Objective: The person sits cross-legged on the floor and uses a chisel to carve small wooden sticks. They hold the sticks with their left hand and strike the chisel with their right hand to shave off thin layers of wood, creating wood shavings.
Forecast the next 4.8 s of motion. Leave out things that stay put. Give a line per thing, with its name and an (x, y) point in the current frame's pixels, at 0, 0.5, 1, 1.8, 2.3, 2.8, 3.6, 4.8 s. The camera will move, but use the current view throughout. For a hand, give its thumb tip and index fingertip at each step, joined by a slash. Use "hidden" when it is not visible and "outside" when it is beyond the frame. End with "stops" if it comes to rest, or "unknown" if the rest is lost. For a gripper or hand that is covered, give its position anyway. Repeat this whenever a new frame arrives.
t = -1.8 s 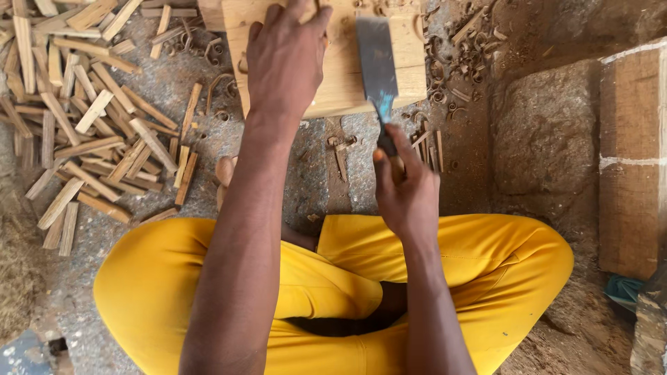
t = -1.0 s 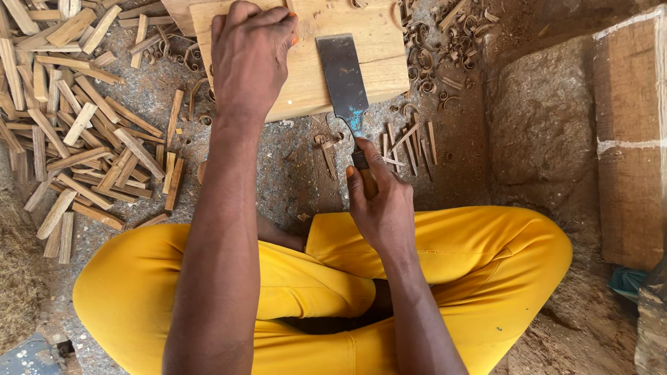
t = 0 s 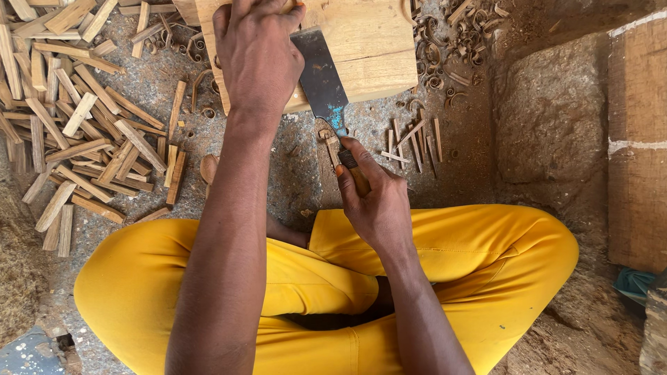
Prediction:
wide flat chisel with blue paint mark: (333, 112) (334, 112) (344, 107) (341, 104) (339, 106) (349, 109) stops
left hand: (290, 38)/(294, 9) (291, 38)/(292, 9) (286, 34)/(295, 7) (278, 31)/outside (251, 12)/outside (285, 13)/outside (281, 6)/outside (287, 31)/(284, 18)
right hand: (341, 170)/(346, 137) (341, 169)/(346, 140) (356, 156)/(363, 129) (353, 152)/(359, 127) (349, 154)/(352, 129) (356, 160)/(364, 134) (360, 157)/(367, 131) (357, 157)/(366, 128)

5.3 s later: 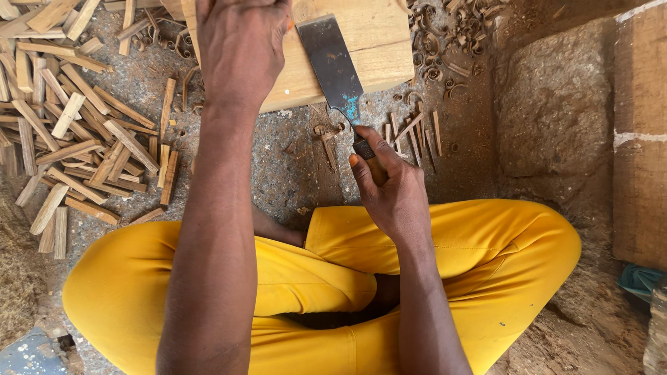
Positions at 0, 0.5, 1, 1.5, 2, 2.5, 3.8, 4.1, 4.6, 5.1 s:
wide flat chisel with blue paint mark: (348, 104) (345, 107) (330, 110) (329, 110) (329, 109) (330, 109) (327, 109) (309, 94) (294, 30) (358, 97)
thin wooden stick: hidden hidden hidden hidden hidden hidden hidden (282, 8) (279, 0) outside
left hand: (276, 24)/(286, 6) (273, 24)/(288, 1) (278, 35)/(289, 8) (274, 31)/(288, 9) (271, 29)/(286, 10) (271, 29)/(286, 12) (297, 20)/(315, 1) (388, 92)/(418, 75) (370, 31)/(391, 31) (287, 34)/(273, 7)
right hand: (352, 158)/(361, 126) (349, 162)/(356, 134) (337, 167)/(344, 135) (336, 168)/(344, 137) (336, 166)/(343, 135) (335, 166)/(343, 135) (336, 165)/(339, 134) (330, 166)/(332, 145) (312, 123)/(315, 110) (358, 159)/(369, 127)

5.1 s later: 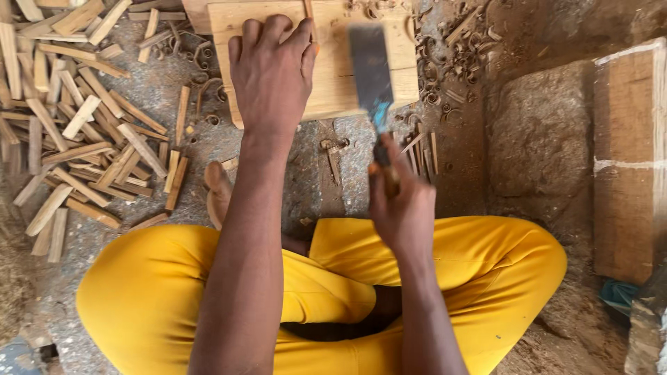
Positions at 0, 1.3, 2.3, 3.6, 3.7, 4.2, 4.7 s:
wide flat chisel with blue paint mark: (378, 108) (350, 119) (348, 116) (361, 107) (361, 108) (360, 111) (354, 108)
left hand: (314, 51)/(303, 26) (295, 56)/(313, 21) (291, 55)/(317, 13) (301, 21)/(298, 27) (301, 18)/(295, 18) (308, 8)/(301, 16) (309, 9)/(296, 13)
right hand: (376, 163)/(386, 135) (354, 176)/(361, 144) (353, 170)/(357, 139) (365, 159)/(371, 130) (365, 160)/(371, 132) (365, 164)/(372, 134) (359, 160)/(366, 131)

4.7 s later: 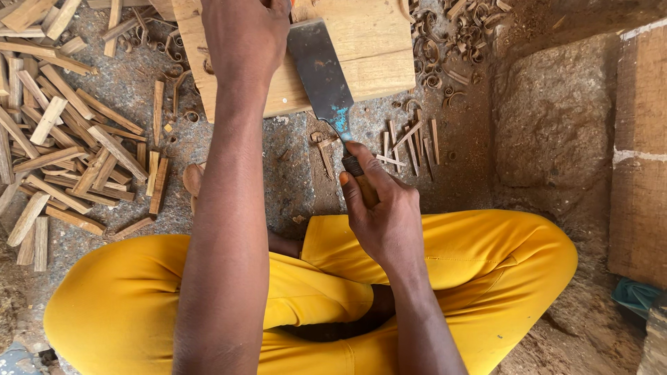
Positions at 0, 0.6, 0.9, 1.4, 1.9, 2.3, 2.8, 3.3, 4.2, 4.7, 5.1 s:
wide flat chisel with blue paint mark: (338, 116) (334, 115) (323, 111) (291, 35) (356, 96) (346, 110) (345, 116) (333, 123) (325, 107) (313, 90) (340, 109)
left hand: outside outside (375, 41)/(381, 48) (397, 41)/(371, 61) outside/(264, 4) (284, 32)/(287, 14) (287, 31)/(285, 14) (280, 34)/(288, 13) (275, 35)/(290, 10) (271, 53)/(290, 10) (287, 40)/(288, 14)
right hand: (344, 175)/(352, 141) (342, 174)/(346, 144) (341, 172)/(347, 142) (311, 141)/(320, 107) (350, 158)/(362, 128) (350, 172)/(360, 140) (351, 179)/(358, 145) (340, 184)/(346, 151) (334, 170)/(336, 136) (319, 152)/(324, 118) (335, 168)/(343, 140)

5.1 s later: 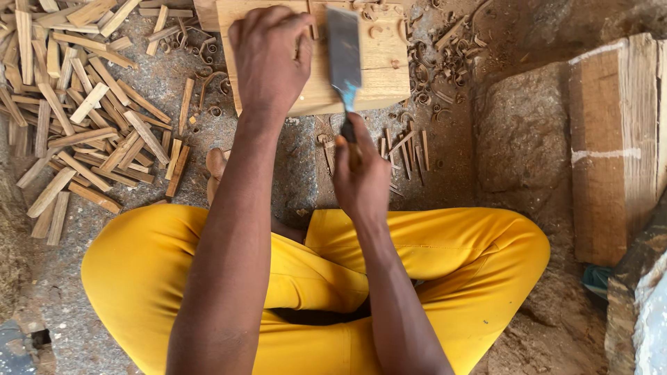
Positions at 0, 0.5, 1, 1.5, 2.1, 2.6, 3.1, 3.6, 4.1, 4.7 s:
wide flat chisel with blue paint mark: (347, 90) (352, 107) (342, 103) (340, 103) (332, 97) (326, 69) (348, 104) (350, 98) (341, 89) (321, 70)
left hand: (305, 37)/(309, 17) (305, 36)/(306, 19) (281, 37)/(309, 10) (287, 41)/(305, 20) (294, 42)/(315, 12) (304, 41)/(320, 23) (287, 40)/(299, 6) (292, 47)/(299, 12) (288, 43)/(301, 16) (286, 52)/(309, 17)
right hand: (341, 139)/(348, 117) (351, 158)/(360, 133) (345, 151)/(351, 126) (345, 152)/(351, 128) (339, 145)/(340, 119) (326, 120)/(331, 97) (351, 153)/(359, 130) (354, 146)/(360, 124) (349, 136)/(349, 114) (321, 120)/(329, 94)

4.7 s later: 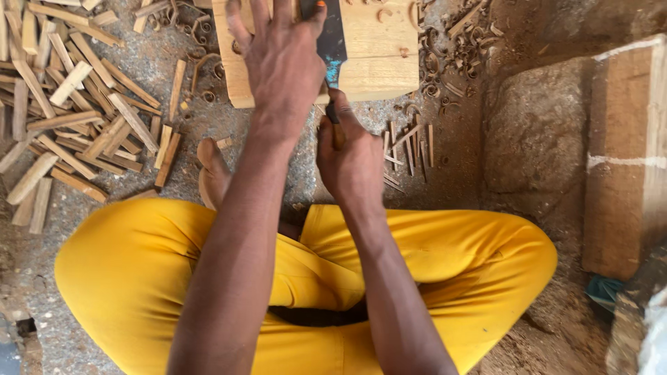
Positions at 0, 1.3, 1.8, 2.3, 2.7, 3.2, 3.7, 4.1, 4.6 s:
wide flat chisel with blue paint mark: (332, 66) (359, 108) (351, 103) (346, 106) (344, 104) (345, 103) (345, 102) (340, 70) (339, 65)
left hand: (295, 42)/(321, 5) (302, 30)/(319, 12) (297, 35)/(317, 10) (299, 36)/(318, 4) (294, 35)/outside (293, 35)/(319, 0) (294, 36)/(318, 0) (323, 61)/(333, 40) (302, 34)/outside
right hand: (329, 120)/(340, 92) (360, 160)/(368, 135) (355, 157)/(359, 131) (351, 160)/(357, 134) (348, 158)/(356, 132) (351, 152)/(354, 129) (351, 151)/(352, 129) (337, 125)/(345, 99) (339, 122)/(349, 99)

